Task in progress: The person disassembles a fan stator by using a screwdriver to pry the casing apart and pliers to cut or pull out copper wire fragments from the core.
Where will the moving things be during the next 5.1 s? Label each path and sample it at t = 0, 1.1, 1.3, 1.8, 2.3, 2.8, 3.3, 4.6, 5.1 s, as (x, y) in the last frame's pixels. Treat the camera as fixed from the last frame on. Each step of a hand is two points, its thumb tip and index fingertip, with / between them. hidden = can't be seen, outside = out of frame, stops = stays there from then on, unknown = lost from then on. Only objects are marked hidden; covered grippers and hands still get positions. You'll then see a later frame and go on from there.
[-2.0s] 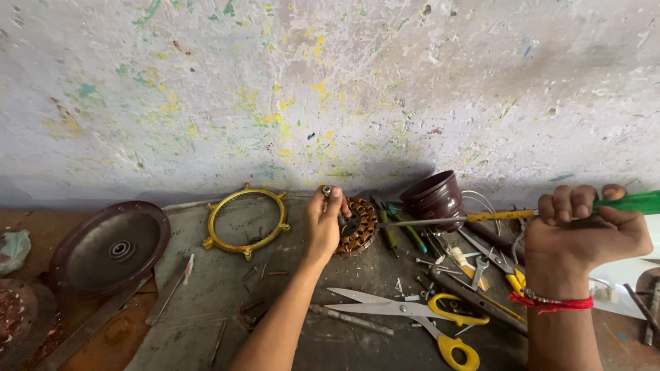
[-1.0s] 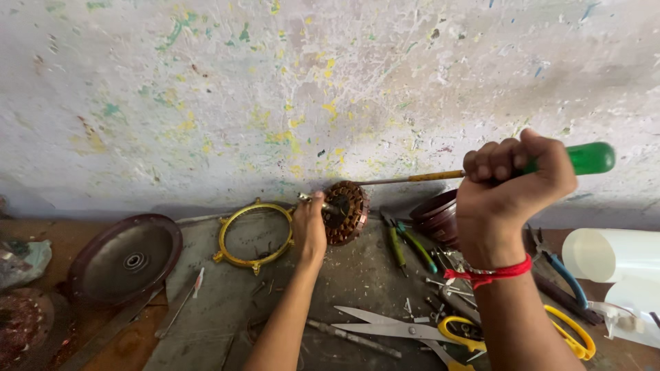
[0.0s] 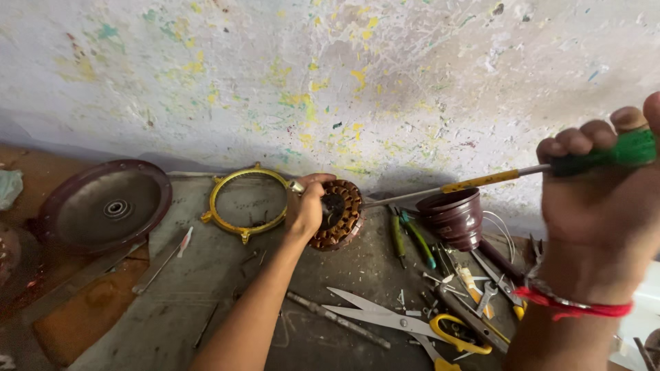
copper-wound fan stator: (334, 213) (329, 207) (329, 206) (324, 204) (323, 209) (332, 223) (328, 223) (347, 235) (338, 227)
long green-handled screwdriver: (500, 177) (490, 180) (490, 188) (469, 198) (478, 204) (595, 305) (497, 292) stops
green-handled cutting pliers: (405, 229) (405, 229) (405, 229) (405, 229) (405, 229) (405, 229) (401, 225) (410, 215) (406, 210)
left hand: (317, 190)/(331, 183) (304, 186)/(314, 170) (303, 187)/(314, 170) (301, 187)/(313, 173) (305, 188)/(322, 176) (324, 199)/(343, 192) (317, 199)/(341, 191) (346, 207)/(326, 190) (332, 206)/(329, 197)
right hand: (656, 121)/(628, 157) outside/(648, 158) outside (628, 210)/(630, 239) (586, 253)/(624, 270) (487, 306)/(494, 314) (388, 238)/(400, 244) (416, 246)/(406, 221) (417, 257)/(401, 208)

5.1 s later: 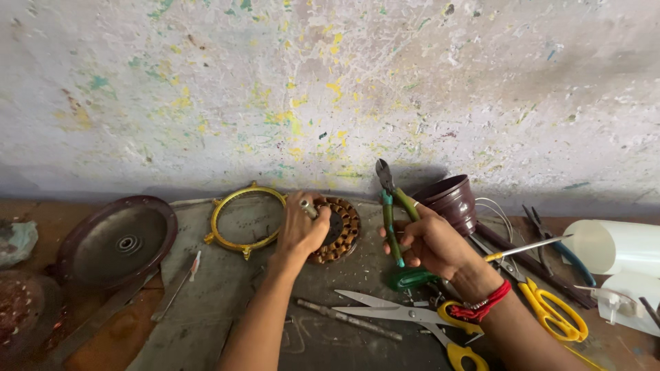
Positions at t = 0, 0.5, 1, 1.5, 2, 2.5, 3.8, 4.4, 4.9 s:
copper-wound fan stator: (332, 229) (332, 234) (332, 234) (332, 234) (332, 234) (332, 234) (297, 214) (302, 217) (298, 207)
green-handled cutting pliers: (396, 204) (396, 206) (396, 206) (396, 205) (395, 207) (390, 215) (349, 260) (343, 277) (344, 257)
yellow metal ring with lugs: (250, 218) (250, 218) (252, 223) (162, 192) (130, 228) (122, 238) stops
left hand: (323, 210)/(320, 202) (287, 183)/(276, 161) (228, 219)/(220, 221) (134, 193)/(125, 194) (74, 238)/(49, 254) (327, 223)/(295, 189) (298, 206)/(286, 183) (308, 211)/(301, 184) (294, 198)/(286, 169)
right hand: (407, 243)/(387, 201) (392, 227)/(388, 202) (391, 222)/(388, 218) (392, 221)/(388, 214) (392, 222)/(390, 218) (396, 239)/(378, 217) (373, 278)/(344, 257) (360, 279)/(336, 271) (363, 281)/(344, 268)

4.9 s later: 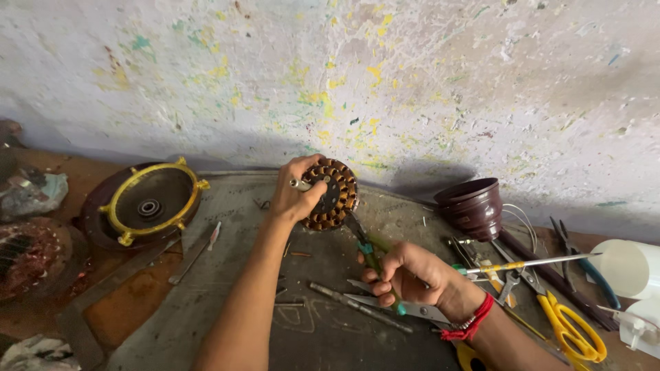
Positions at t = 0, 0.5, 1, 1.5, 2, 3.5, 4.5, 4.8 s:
copper-wound fan stator: (326, 194) (344, 197) (350, 194) (350, 194) (350, 194) (350, 194) (355, 196) (351, 200)
green-handled cutting pliers: (370, 249) (381, 249) (400, 240) (402, 241) (398, 242) (386, 244) (379, 254) (380, 257)
yellow-handled scissors: (423, 310) (423, 310) (423, 310) (423, 310) (428, 337) (260, 215) stops
left hand: (323, 184)/(317, 155) (348, 189)/(323, 154) (360, 303)/(386, 291) (389, 355)/(422, 307) (406, 355)/(418, 324) (335, 174)/(304, 150) (353, 179)/(344, 170) (355, 167)/(350, 180)
right hand: (386, 276)/(368, 261) (390, 267)/(372, 254) (419, 239)/(389, 240) (420, 242)/(390, 241) (414, 243)/(395, 247) (400, 274)/(378, 243) (395, 271)/(370, 252) (391, 267)/(368, 258)

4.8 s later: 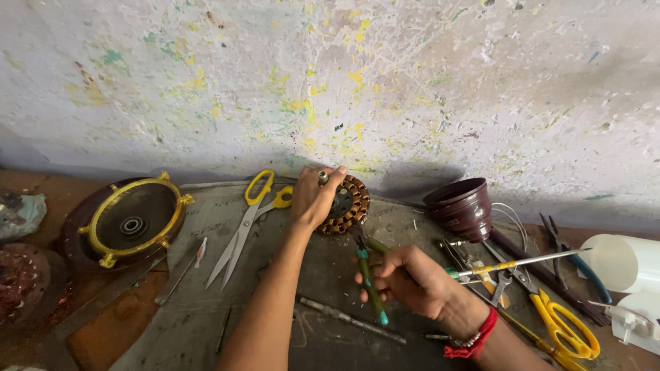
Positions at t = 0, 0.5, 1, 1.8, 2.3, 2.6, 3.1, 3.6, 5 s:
copper-wound fan stator: (339, 204) (328, 201) (331, 197) (328, 204) (328, 207) (326, 207) (333, 205) (328, 203) (336, 203)
green-handled cutting pliers: (370, 263) (373, 257) (370, 247) (368, 264) (363, 270) (361, 268) (363, 260) (359, 273) (365, 269)
left hand: (342, 169)/(338, 182) (327, 186)/(332, 160) (319, 183)/(325, 159) (320, 185)/(333, 167) (321, 191)/(335, 171) (318, 189)/(334, 170) (325, 186)/(338, 170) (316, 185)/(329, 167) (323, 187)/(334, 167)
right hand: (382, 272)/(358, 263) (374, 280)/(366, 265) (377, 273)/(371, 267) (381, 294)/(360, 287) (376, 287)/(347, 280) (373, 289)/(353, 277) (374, 280)/(376, 264) (389, 291)/(347, 276) (369, 294)/(368, 289)

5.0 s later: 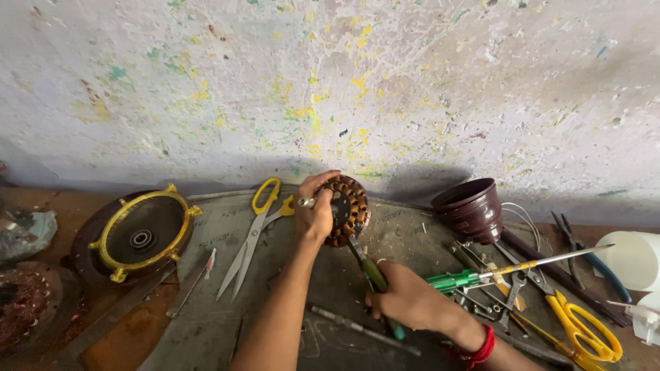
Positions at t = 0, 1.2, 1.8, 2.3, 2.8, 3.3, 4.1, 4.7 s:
left hand: (326, 194)/(336, 174) (308, 194)/(314, 170) (324, 206)/(332, 173) (329, 200)/(347, 176) (326, 195)/(339, 174) (315, 196)/(324, 170) (319, 203)/(330, 175) (326, 193)/(340, 167)
right hand: (377, 300)/(376, 295) (385, 295)/(351, 263) (382, 296)/(357, 282) (381, 305)/(373, 288) (379, 304)/(360, 279) (391, 300)/(355, 280) (388, 291)/(364, 280) (381, 290)/(371, 280)

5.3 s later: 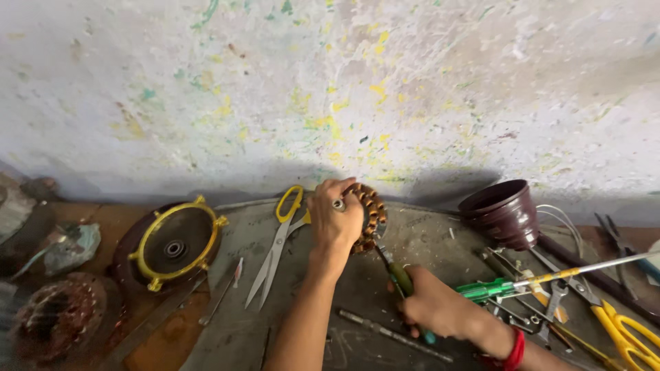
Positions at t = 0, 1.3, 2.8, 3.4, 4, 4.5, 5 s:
green-handled cutting pliers: (399, 279) (396, 281) (384, 295) (403, 275) (398, 269) (416, 254) (435, 228)
copper wire fragment: hidden hidden (348, 286) (369, 252) (355, 245) (303, 248) (307, 252)
left hand: (346, 197)/(352, 183) (343, 209)/(356, 182) (359, 194)/(352, 165) (372, 242)/(382, 241) (355, 222)/(360, 219) (311, 237)/(298, 240) (301, 192)/(303, 160)
right hand: (401, 307)/(393, 295) (417, 295)/(372, 288) (400, 318)/(377, 267) (409, 300)/(399, 253) (417, 299)/(408, 237) (421, 274)/(415, 242) (428, 253)/(416, 237)

